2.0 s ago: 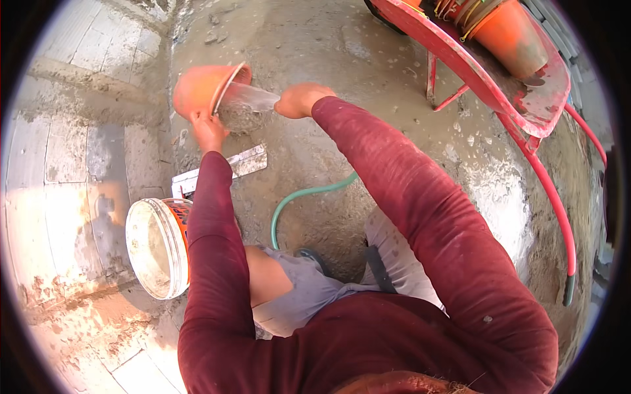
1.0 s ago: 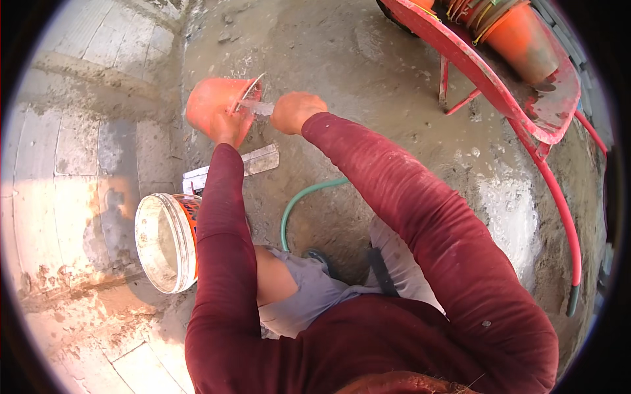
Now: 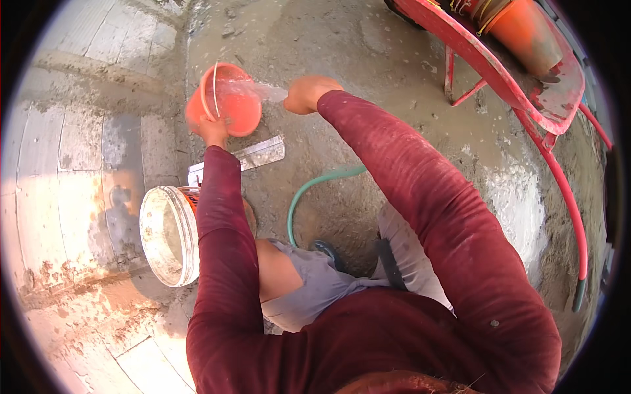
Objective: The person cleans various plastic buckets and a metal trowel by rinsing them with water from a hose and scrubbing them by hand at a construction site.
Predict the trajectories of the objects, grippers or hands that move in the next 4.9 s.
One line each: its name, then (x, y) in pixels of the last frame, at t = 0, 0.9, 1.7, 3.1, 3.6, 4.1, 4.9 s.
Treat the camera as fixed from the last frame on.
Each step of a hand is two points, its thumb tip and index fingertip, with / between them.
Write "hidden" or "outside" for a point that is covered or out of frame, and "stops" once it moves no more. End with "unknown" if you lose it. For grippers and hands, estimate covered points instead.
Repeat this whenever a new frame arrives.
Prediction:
small orange bucket: (225, 101) (223, 117) (232, 104) (250, 85) (267, 84) (245, 78) (244, 91)
green water hose: (308, 185) (311, 188) (310, 185) (310, 192) (303, 208) (316, 186) (309, 191)
left hand: (216, 119)/(211, 115) (216, 136)/(209, 137) (246, 107)/(241, 99) (253, 99)/(254, 98) (259, 100)/(261, 97) (246, 98)/(244, 89) (243, 99)/(239, 95)
right hand: (296, 101)/(302, 101) (298, 118)/(302, 116) (288, 104)/(291, 103) (277, 121)/(279, 116) (259, 120)/(263, 113) (302, 83)/(306, 85) (293, 111)/(294, 108)

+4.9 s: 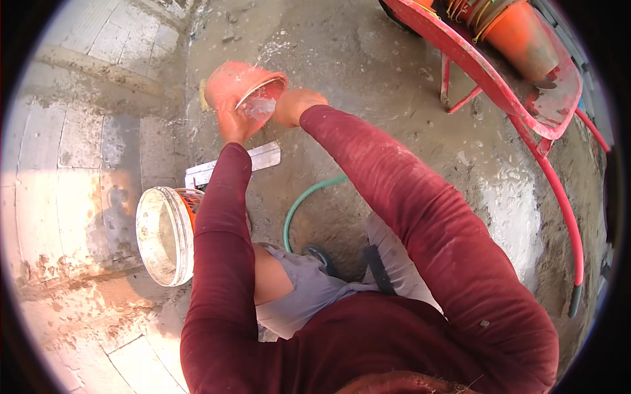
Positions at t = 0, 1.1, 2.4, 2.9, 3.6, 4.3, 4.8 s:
small orange bucket: (244, 96) (272, 91) (245, 104) (202, 96) (488, 14) (519, 50) (519, 50)
green water hose: (303, 196) (311, 195) (304, 199) (306, 198) (303, 205) (310, 207) (259, 177)
left hand: (242, 103)/(238, 100) (252, 91)/(248, 91) (206, 119)/(211, 110) (224, 108)/(218, 107) (432, 47)/(441, 48) (323, 33)/(343, 4) unknown
right hand: (290, 116)/(291, 114) (300, 113)/(302, 110) (300, 105)/(303, 104) (317, 103)/(320, 100) (302, 115)/(304, 115) (284, 132)/(284, 131) (208, 217)/(219, 209)

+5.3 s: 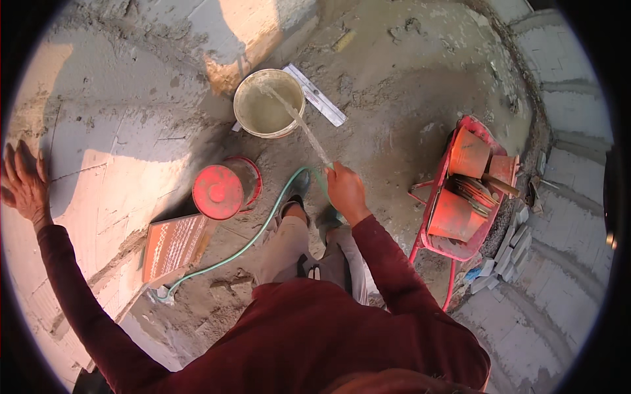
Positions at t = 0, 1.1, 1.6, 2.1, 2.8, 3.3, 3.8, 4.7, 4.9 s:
green water hose: (296, 177) (313, 222) hidden hidden hidden hidden hidden hidden hidden
right hand: (330, 171)/(337, 175) (277, 197)/(281, 191) (283, 204)/(279, 193) (291, 192)/(291, 182) (280, 187)/(281, 179) (291, 187)/(292, 181) (287, 181)/(286, 177) (297, 184)/(301, 180) (287, 190)/(290, 186)

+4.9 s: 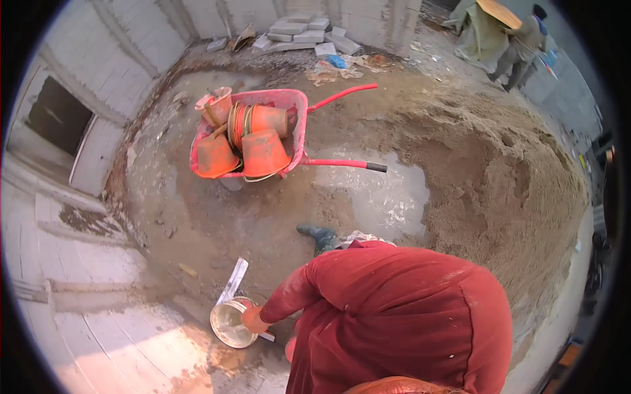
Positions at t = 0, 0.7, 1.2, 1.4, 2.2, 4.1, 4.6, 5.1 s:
right hand: (251, 325)/(251, 322) (259, 325)/(267, 321) (252, 328)/(259, 324) (255, 324)/(261, 320) (268, 316)/(265, 312) (250, 319)/(259, 316) (250, 324)/(260, 321) (253, 324)/(262, 321)

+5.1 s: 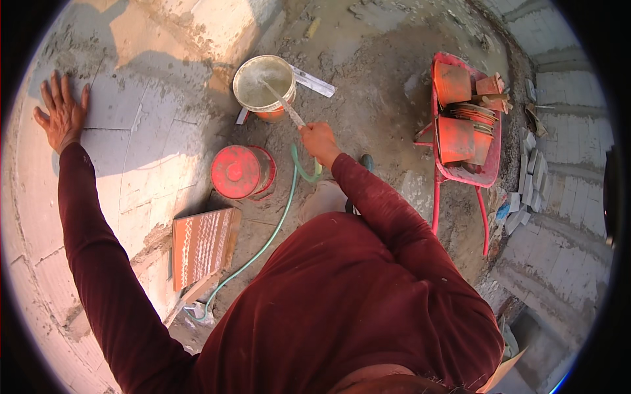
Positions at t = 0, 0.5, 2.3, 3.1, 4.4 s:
green water hose: (301, 170) (300, 171) (307, 160) (301, 186) (282, 177)
large red and white paint bucket: (243, 172) (243, 172) (243, 172) (243, 172) (238, 191)
right hand: (301, 128)/(304, 139) (300, 130)/(303, 140) (313, 123)/(319, 132) (292, 136)/(298, 141) (306, 155)/(306, 163)

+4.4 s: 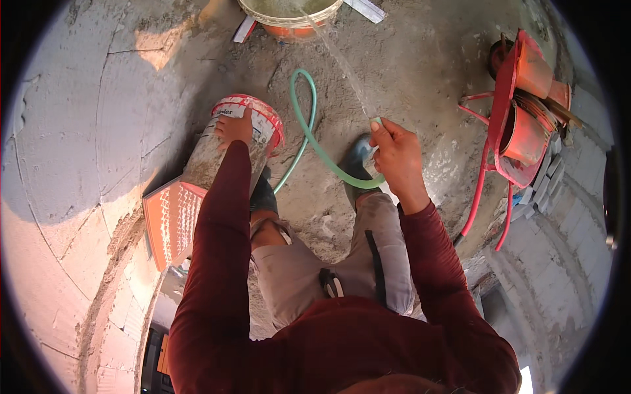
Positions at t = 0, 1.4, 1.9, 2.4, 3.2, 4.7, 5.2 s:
green water hose: (323, 156) (329, 97) (266, 165) (223, 135) (268, 144) (224, 153) (266, 131)
large red and white paint bucket: (232, 146) (246, 76) (243, 76) (250, 77) (296, 105) (234, 84) (234, 84)
left hand: (251, 107)/(221, 119) (229, 111)/(216, 119) (232, 97)/(244, 104) (211, 152)/(217, 155) (255, 164)/(258, 162) (205, 117)/(217, 115) (197, 161)/(200, 154)
right hand: (375, 127)/(370, 137) (330, 174)/(342, 179) (248, 111)/(246, 123) (253, 133)/(250, 121) (354, 99)/(350, 91) (243, 164)/(233, 165) (272, 169)/(276, 147)

